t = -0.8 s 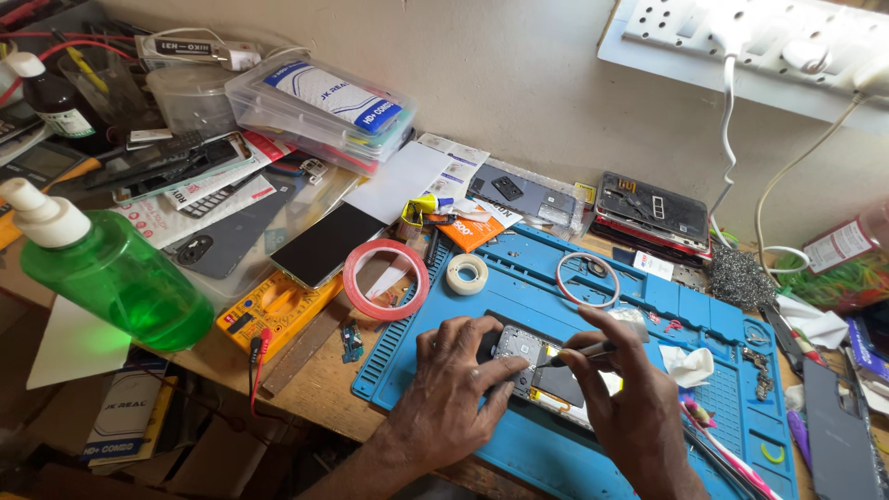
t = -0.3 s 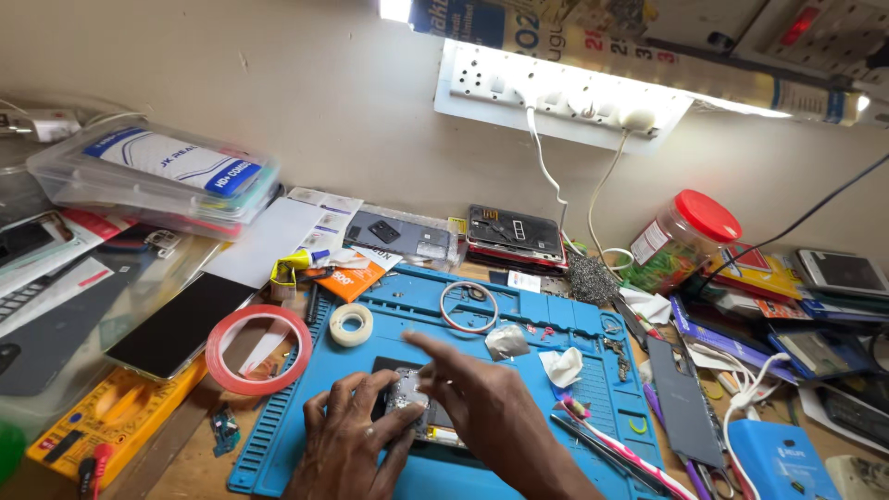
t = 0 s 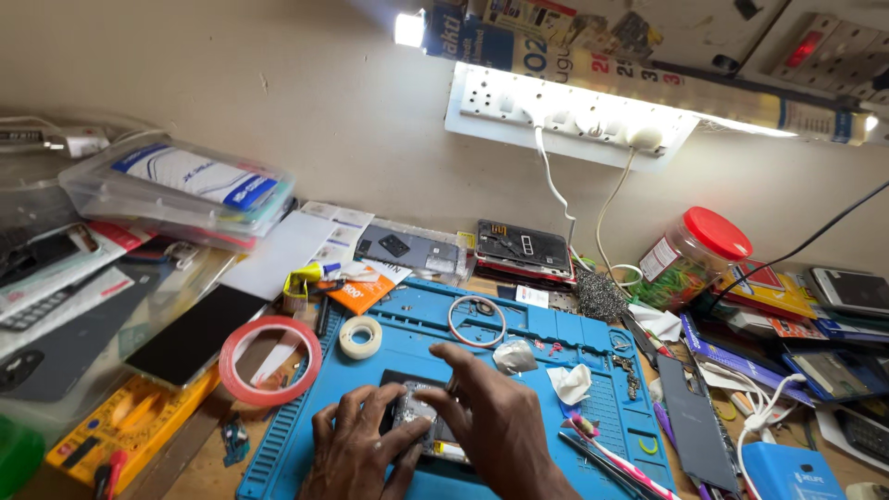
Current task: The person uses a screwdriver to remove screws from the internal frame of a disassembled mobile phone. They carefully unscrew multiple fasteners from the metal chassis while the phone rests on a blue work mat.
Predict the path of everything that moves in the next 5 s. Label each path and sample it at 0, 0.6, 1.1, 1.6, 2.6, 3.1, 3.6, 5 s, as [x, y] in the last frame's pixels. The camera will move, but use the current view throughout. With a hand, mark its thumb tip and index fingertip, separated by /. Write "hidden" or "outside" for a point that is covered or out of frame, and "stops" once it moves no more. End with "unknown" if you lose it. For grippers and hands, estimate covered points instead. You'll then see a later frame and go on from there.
slim metal precision screwdriver: hidden hidden hidden [594, 309] [541, 324] [458, 350] [451, 357] [423, 364]
left hand: [413, 458]/[427, 419] [410, 456]/[424, 421] [408, 455]/[422, 424] [405, 450]/[417, 415] [397, 425]/[393, 385] [374, 410]/[375, 380] [377, 412]/[377, 379] [428, 465]/[419, 418]
right hand: [426, 401]/[429, 343] [428, 407]/[423, 350] [422, 406]/[421, 350] [579, 311]/[611, 273] [537, 315]/[563, 284] [451, 341]/[472, 306] [446, 345]/[468, 308] [407, 376]/[408, 324]

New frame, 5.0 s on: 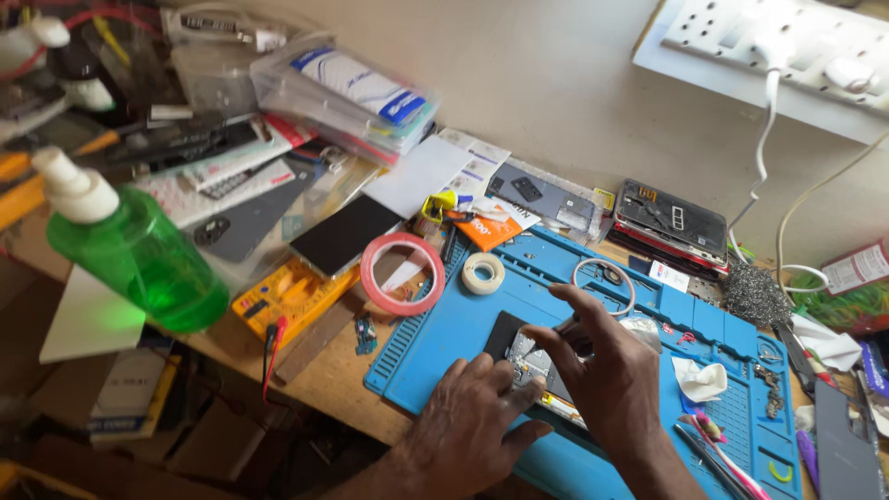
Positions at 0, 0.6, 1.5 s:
left hand: [544, 434]/[539, 384] [523, 403]/[517, 336] [523, 397]/[525, 299]
right hand: [537, 339]/[551, 285] [547, 339]/[551, 282] [573, 333]/[582, 276]

